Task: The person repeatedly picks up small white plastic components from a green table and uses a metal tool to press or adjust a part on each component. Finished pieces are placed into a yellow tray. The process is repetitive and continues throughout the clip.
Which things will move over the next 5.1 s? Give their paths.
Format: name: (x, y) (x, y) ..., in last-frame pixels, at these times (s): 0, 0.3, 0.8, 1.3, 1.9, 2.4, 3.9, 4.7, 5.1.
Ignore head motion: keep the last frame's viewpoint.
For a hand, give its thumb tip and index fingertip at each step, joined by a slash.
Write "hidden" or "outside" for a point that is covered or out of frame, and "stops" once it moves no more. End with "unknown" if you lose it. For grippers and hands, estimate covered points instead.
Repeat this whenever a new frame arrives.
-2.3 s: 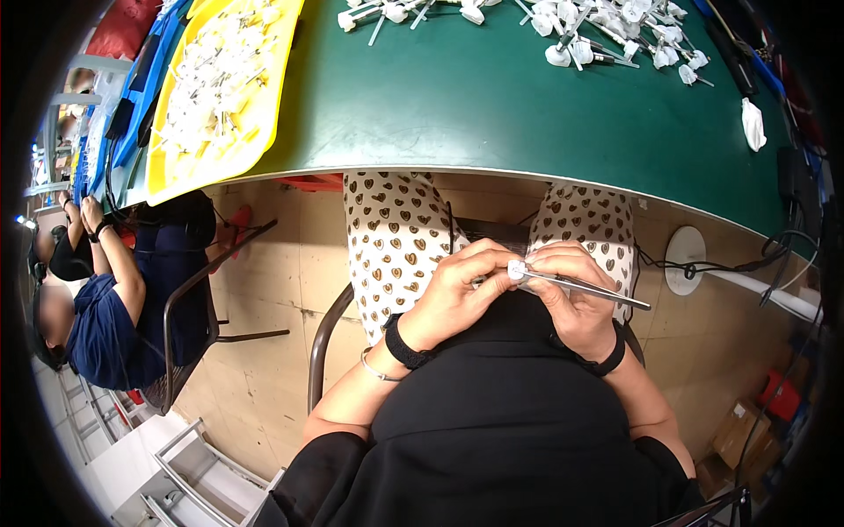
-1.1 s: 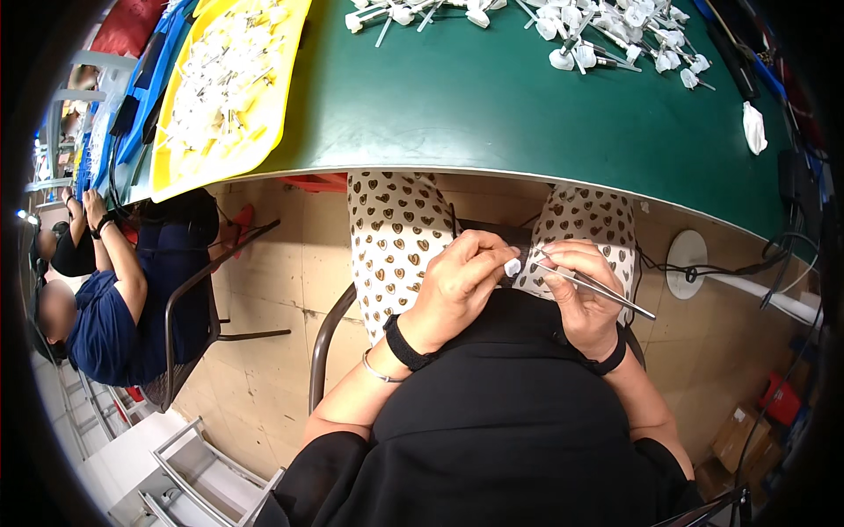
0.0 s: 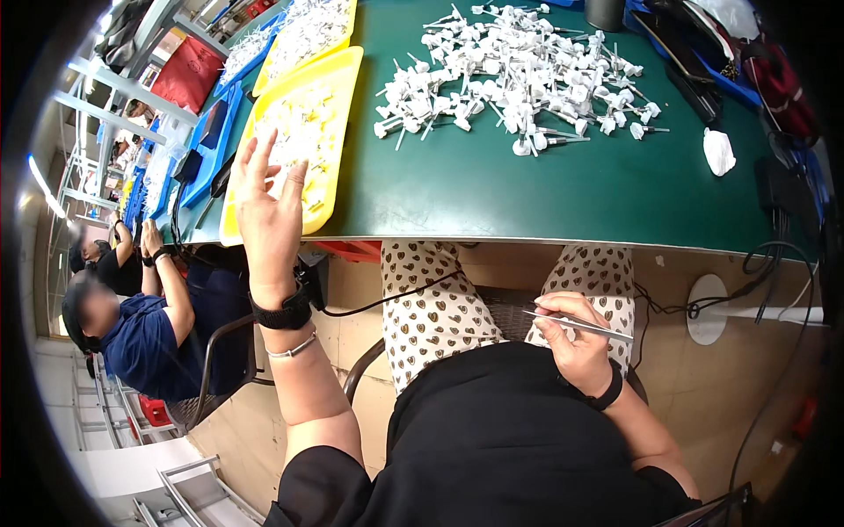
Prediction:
metal tweezers: (580, 325) (581, 324) (569, 329) (587, 312) (582, 308) (571, 303) (575, 301) (576, 306) (576, 308)
white plastic component with stem: (462, 123) (462, 123) (466, 118) (496, 267) (520, 310) (511, 298) (519, 310) stops
left hand: (304, 160)/(279, 125) (435, 139)/(437, 122) (454, 121)/(463, 113) (494, 282)/(498, 240) (518, 316)/(518, 309) (514, 311)/(514, 300) (518, 314)/(520, 308) stops
right hand: (537, 319)/(545, 303) (537, 320)/(545, 305) (528, 322)/(538, 311) (542, 310)/(547, 294) (541, 312)/(542, 294) (531, 307)/(532, 292) (531, 304)/(531, 299) stops

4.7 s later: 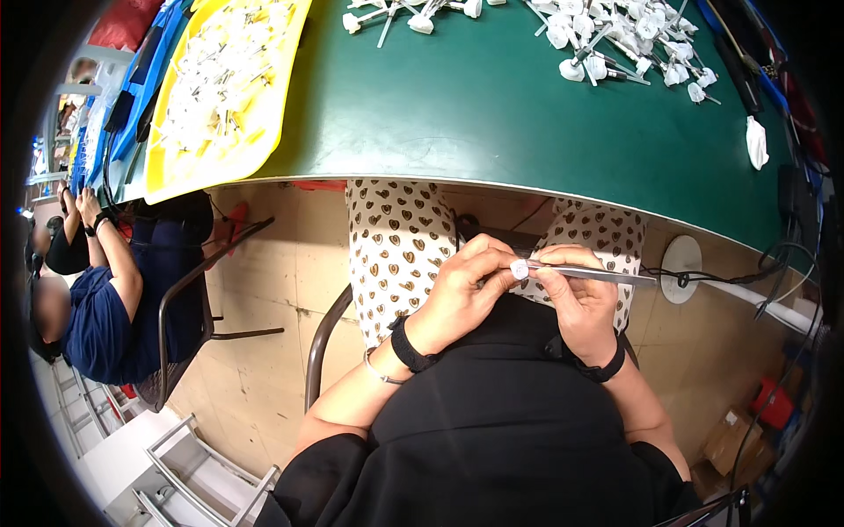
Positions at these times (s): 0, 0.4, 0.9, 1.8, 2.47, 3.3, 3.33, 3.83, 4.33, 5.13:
metal tweezers: (592, 273) (590, 274) (591, 271) (590, 276) (588, 275) (593, 277) (595, 277) (595, 274) (593, 277) (614, 277)
right hand: (538, 269)/(539, 261) (538, 269)/(537, 262) (539, 268)/(537, 262) (536, 272)/(536, 264) (535, 271)/(534, 266) (540, 277)/(543, 264) (543, 277)/(546, 262) (544, 277)/(549, 263) (543, 280)/(548, 270) (568, 278)/(573, 258)

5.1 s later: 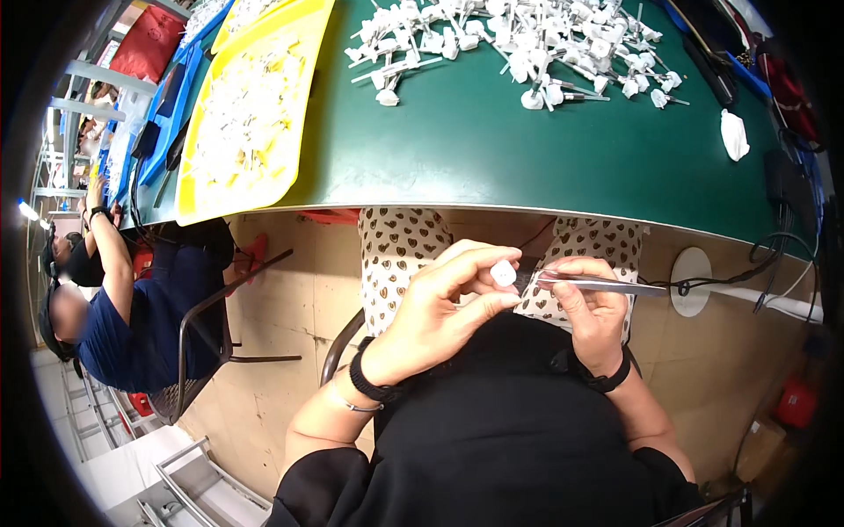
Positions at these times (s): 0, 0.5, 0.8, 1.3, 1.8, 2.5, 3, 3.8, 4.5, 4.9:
metal tweezers: (597, 283) (577, 290) (574, 293) (573, 292) (573, 291) (576, 288) (571, 291) (574, 289) (575, 298) (570, 296)
white plastic component with stem: (502, 273) (508, 287) (508, 289) (511, 292) stops
left hand: (508, 300)/(516, 257) (503, 296)/(509, 286) stops
right hand: (554, 288)/(558, 269) (525, 291)/(529, 275) (521, 293)/(525, 279) (521, 291)/(523, 279) (523, 290)/(523, 282) (525, 290)/(525, 280) (520, 292)/(520, 284) (524, 288)/(522, 286) (519, 298)/(522, 286) (516, 295)/(519, 288)

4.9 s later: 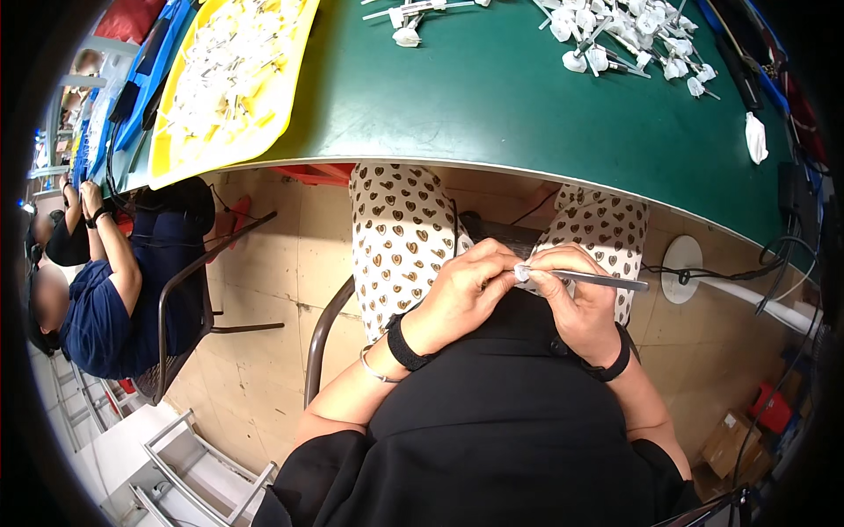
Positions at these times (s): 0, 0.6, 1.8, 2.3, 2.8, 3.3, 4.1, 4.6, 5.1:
metal tweezers: (588, 278) (589, 275) (572, 283) (602, 268) (603, 267) (599, 268) (588, 269) (602, 265) (595, 266)
white plastic component with stem: hidden hidden hidden hidden hidden hidden outside (513, 257) (509, 249)
left hand: (516, 277)/(523, 265) (514, 277)/(522, 266) (513, 280)/(518, 270) (514, 274)/(521, 265) (497, 259)/(508, 246) (304, 53)/(316, 7) outside (509, 271)/(509, 236) (508, 257)/(508, 246)
right hand: (530, 273)/(534, 265) (532, 272)/(534, 265) (526, 275)/(527, 273) (550, 270)/(552, 253) (554, 268)/(557, 252) (549, 270)/(553, 254) (539, 271)/(546, 259) (555, 262)/(558, 248) (548, 264)/(555, 244)

